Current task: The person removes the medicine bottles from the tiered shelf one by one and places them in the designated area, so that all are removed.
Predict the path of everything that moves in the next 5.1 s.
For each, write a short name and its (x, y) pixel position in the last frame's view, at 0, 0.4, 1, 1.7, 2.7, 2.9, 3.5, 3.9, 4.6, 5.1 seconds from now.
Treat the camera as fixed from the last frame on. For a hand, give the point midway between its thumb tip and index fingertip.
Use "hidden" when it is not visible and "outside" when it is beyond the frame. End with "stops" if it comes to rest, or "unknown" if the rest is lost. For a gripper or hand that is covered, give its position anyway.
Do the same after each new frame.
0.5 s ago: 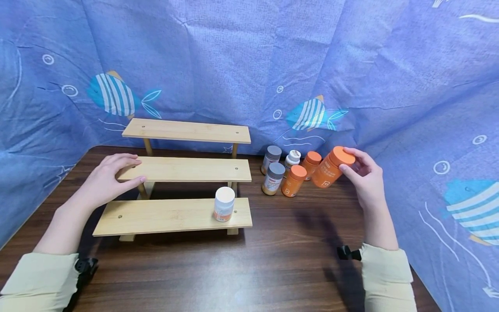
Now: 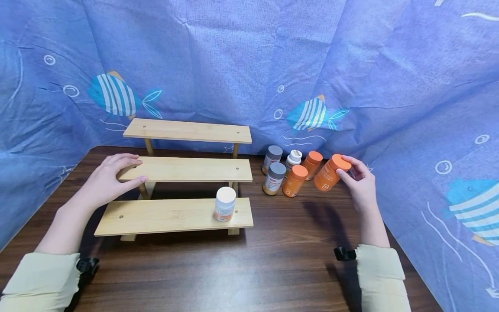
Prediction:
orange medicine bottle: (331, 172) (327, 177) (317, 183) stops
right hand: (342, 164) (335, 169) (325, 175) (325, 174) (325, 164) (324, 162) (311, 161) (304, 160) (277, 165) (256, 175)

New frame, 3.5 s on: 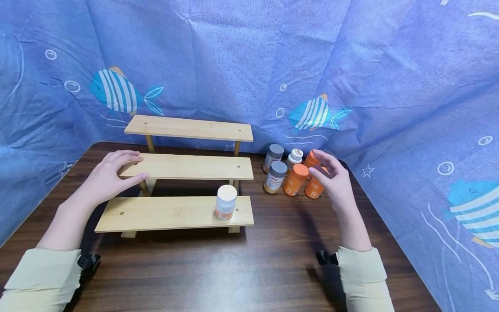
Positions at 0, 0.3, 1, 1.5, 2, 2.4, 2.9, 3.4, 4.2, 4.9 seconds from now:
white bottle with orange label: (226, 202) (226, 202) (226, 202) (226, 202) (226, 202) (226, 203) (226, 202) (228, 202) (251, 197) (274, 196)
right hand: (313, 160) (306, 159) (279, 164) (257, 174) (236, 185) (228, 195) (226, 196) (229, 195) (254, 191) (279, 192)

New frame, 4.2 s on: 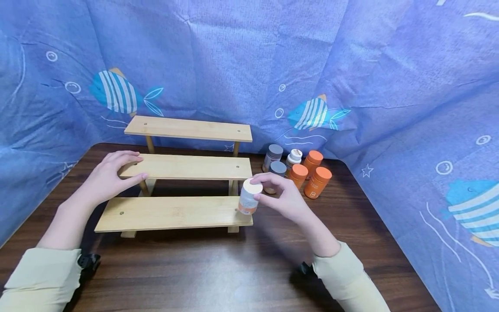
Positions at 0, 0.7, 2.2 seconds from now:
white bottle with orange label: (250, 197) (274, 196) (276, 204)
right hand: (253, 190) (278, 191) (280, 198)

